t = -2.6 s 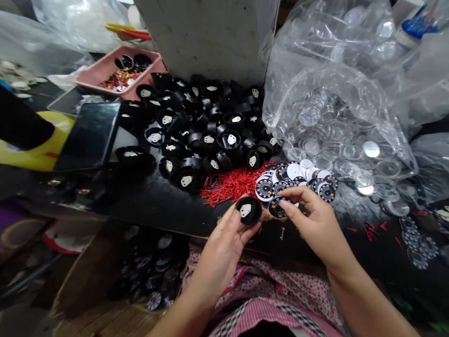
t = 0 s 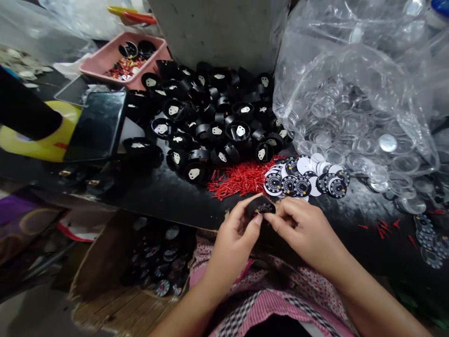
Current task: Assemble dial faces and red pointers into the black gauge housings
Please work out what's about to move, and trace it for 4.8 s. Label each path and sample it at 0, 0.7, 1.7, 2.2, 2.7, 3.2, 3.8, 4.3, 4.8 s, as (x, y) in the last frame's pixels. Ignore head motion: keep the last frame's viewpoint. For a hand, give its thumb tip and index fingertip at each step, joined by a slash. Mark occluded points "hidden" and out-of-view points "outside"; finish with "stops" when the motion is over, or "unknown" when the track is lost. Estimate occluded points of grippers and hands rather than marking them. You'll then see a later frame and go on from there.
black gauge housing: (259, 208) (269, 205) (275, 221) hidden hidden hidden hidden hidden hidden
black printed dial face: (265, 209) (271, 207) (276, 221) hidden hidden hidden hidden hidden hidden
black gauge housing: (196, 171) (196, 171) (196, 171) (196, 171) (180, 182) (254, 204) (266, 207) (265, 214) (233, 214)
black printed dial face: hidden hidden hidden (298, 189) (299, 185) (289, 206) (272, 209) (269, 216) (232, 215)
left hand: (259, 215)/(261, 197) (266, 209)/(265, 194) (283, 223)/(282, 195) (166, 227)/(166, 209) (184, 183)/(177, 176) (244, 201)/(256, 195) (264, 212)/(266, 194) (271, 223)/(271, 206) (234, 213)/(234, 205)
right hand: (268, 215)/(277, 227) (294, 184)/(289, 184) (281, 189)/(280, 210) (247, 218)/(245, 225) (304, 191)/(305, 178) (288, 202)/(284, 192) (276, 201)/(282, 202) (276, 214)/(279, 209) (263, 192)/(263, 194)

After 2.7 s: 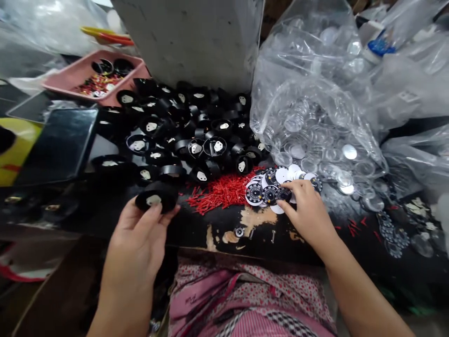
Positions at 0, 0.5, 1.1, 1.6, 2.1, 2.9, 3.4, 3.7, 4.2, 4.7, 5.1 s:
black gauge housing: (156, 199) (234, 216) (247, 218) (246, 225) (214, 228) (221, 221) (215, 220) (216, 221) (232, 217) (231, 224) (237, 217)
black printed dial face: (276, 194) (264, 215) (248, 220) (247, 228) (210, 230) (213, 223) (210, 222) (210, 223) (228, 219) (231, 218) (233, 217)
left hand: (160, 201)/(152, 194) (223, 214)/(237, 207) (244, 223)/(246, 205) (252, 233)/(251, 216) (214, 228)/(214, 219) (219, 223)/(222, 214) (217, 220)/(221, 209) (216, 220)/(217, 206) (233, 224)/(232, 211) (235, 229)/(234, 215) (236, 224)/(235, 204)
right hand: (282, 199)/(283, 186) (266, 211)/(262, 202) (254, 212)/(260, 211) (256, 224)/(258, 219) (244, 203)/(244, 205) (241, 212)/(243, 216) (241, 215)/(243, 212) (241, 219)/(244, 225) (241, 221)/(241, 231) (243, 229)/(248, 242) (243, 220)/(241, 224)

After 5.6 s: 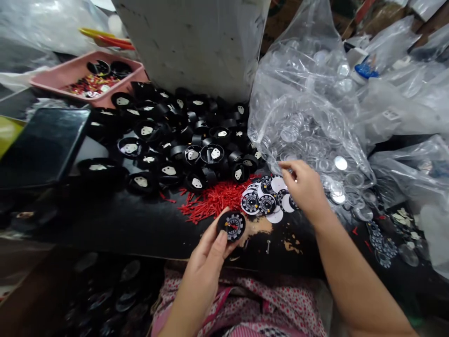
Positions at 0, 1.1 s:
black gauge housing: (231, 226) (231, 237)
black printed dial face: (232, 226) (231, 235)
right hand: (279, 178)/(273, 173) (240, 231)/(226, 217)

